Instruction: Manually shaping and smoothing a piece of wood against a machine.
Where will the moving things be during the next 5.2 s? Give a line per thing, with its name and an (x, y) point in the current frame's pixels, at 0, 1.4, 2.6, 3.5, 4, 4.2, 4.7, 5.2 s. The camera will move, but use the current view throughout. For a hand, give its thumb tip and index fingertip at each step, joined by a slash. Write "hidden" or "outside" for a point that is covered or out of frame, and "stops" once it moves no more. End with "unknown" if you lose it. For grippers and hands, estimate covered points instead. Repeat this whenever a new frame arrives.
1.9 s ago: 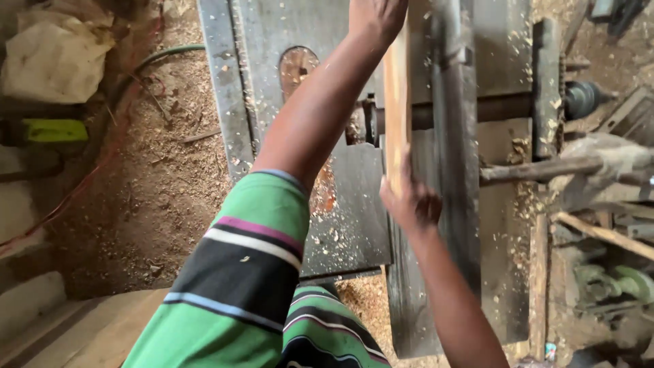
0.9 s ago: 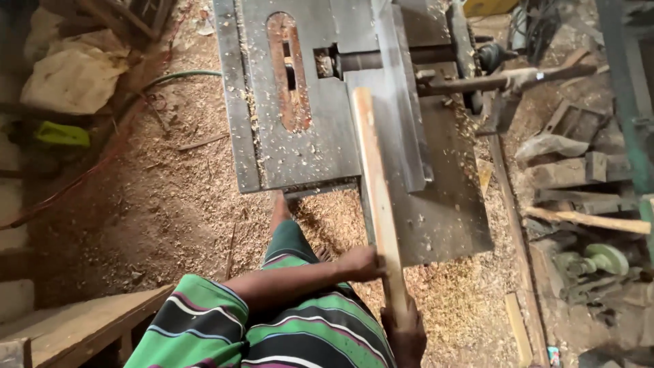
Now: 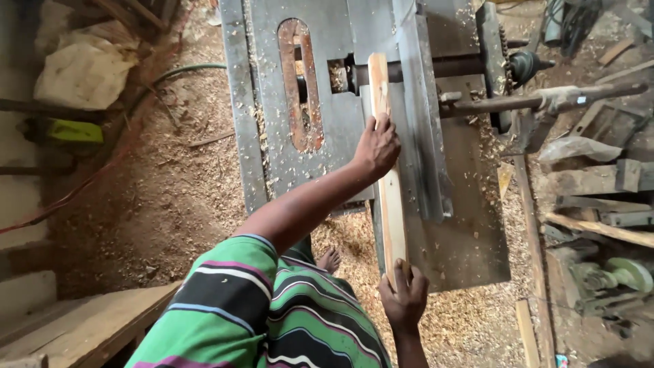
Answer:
pale wooden plank: (387, 169) (348, 167) (409, 198) (398, 109) (388, 29) outside outside (377, 39)
left hand: (393, 152)/(386, 142) (351, 150)/(348, 128) (411, 201)/(401, 163) (393, 108)/(391, 71) unknown
right hand: (387, 278)/(398, 259) (429, 228)/(393, 209) (413, 301)/(435, 289) (399, 153)/(397, 138) (385, 49)/(383, 32) (382, 18)/outside outside (400, 43)/(396, 41)

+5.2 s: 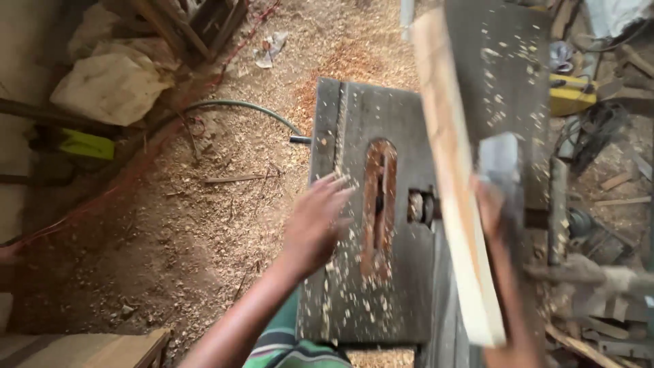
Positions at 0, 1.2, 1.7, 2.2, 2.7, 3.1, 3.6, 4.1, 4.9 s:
pale wooden plank: (457, 174) (439, 351) (438, 308) (438, 227) (444, 192) (448, 159) (450, 241) (440, 304) (440, 215)
left hand: (346, 217)/(348, 194) outside/(441, 357) (442, 325)/(435, 315) (446, 242)/(438, 235) (446, 174)/(439, 171) (456, 128)/(452, 126) (455, 324)/(446, 317) (442, 365)/(447, 328) (442, 239)/(438, 219)
right hand: (483, 189)/(476, 182) outside outside (420, 337)/(438, 326) (425, 306)/(448, 293) (429, 257)/(451, 245) outside/(446, 349) outside (420, 328)/(446, 311)

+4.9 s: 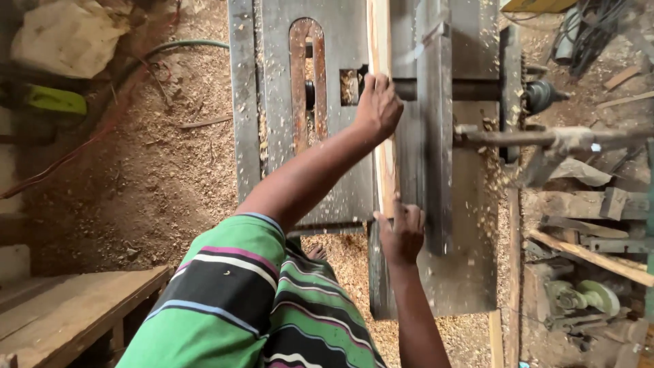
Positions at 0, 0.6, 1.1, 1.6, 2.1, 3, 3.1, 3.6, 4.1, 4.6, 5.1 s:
pale wooden plank: (383, 97) (372, 47) (372, 214) (385, 190) (382, 126) (358, 66) (355, 118) (382, 236) (382, 202) (385, 204) (398, 192)
left hand: (390, 123)/(385, 105) (383, 45)/(383, 38) (390, 274)/(378, 234) (393, 247)/(380, 216) (391, 159)/(385, 149) (318, 165)/(314, 141) (339, 183)/(330, 153) (392, 283)/(387, 234) (390, 226)/(380, 209) (392, 236)/(383, 225) (404, 239)/(391, 212)
right hand: (376, 215)/(396, 192) (363, 148)/(380, 123) (391, 336)/(404, 326) (387, 309)/(399, 300) (381, 248)/(394, 227) (357, 187)/(369, 168) (366, 241)/(381, 218) (384, 345)/(401, 334) (381, 306)/(394, 292) (381, 304)/(391, 292) (394, 301)/(408, 285)

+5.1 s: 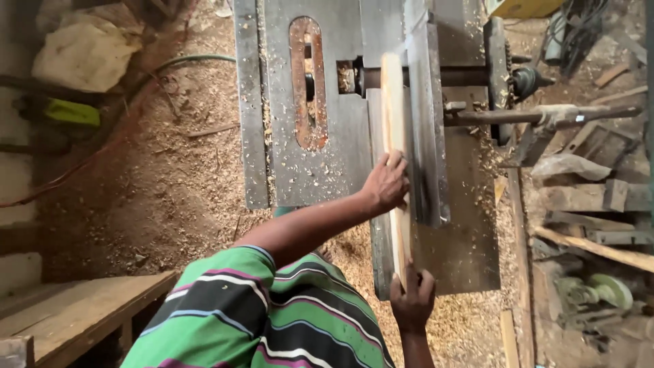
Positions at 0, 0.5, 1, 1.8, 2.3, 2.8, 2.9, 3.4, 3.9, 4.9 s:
pale wooden plank: (396, 169) (403, 150) (403, 118) (400, 50) outside outside outside (400, 134) (406, 150) (400, 122)
left hand: (405, 212)/(391, 188) (409, 192)/(393, 167) (406, 149)/(393, 129) (407, 41)/(403, 38) (241, 95)/(227, 69) (217, 114)/(210, 100) (287, 98)/(284, 89) (415, 176)/(415, 187) (410, 183)/(403, 153) (403, 158)/(398, 137)
right hand: (398, 276)/(410, 259) (404, 257)/(411, 238) (405, 217)/(405, 199) (396, 117)/(396, 102) (389, 3)/outside outside (379, 50)/(388, 42) (389, 237)/(416, 214) (403, 247)/(418, 239) (396, 192)/(402, 169)

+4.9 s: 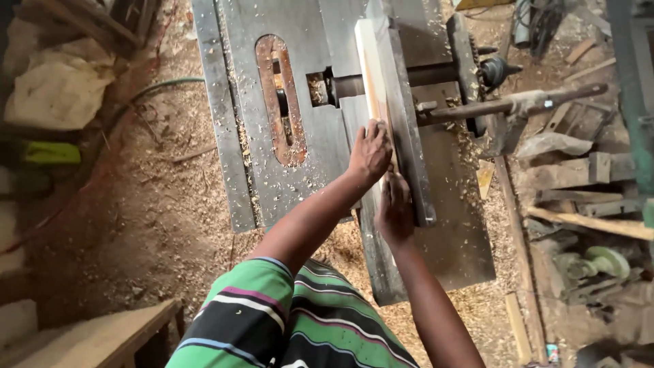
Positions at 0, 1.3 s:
pale wooden plank: (380, 128) (365, 49)
left hand: (388, 162)/(381, 141) (378, 7)/(377, 7)
right hand: (385, 197)/(387, 174) (356, 56)/(352, 42)

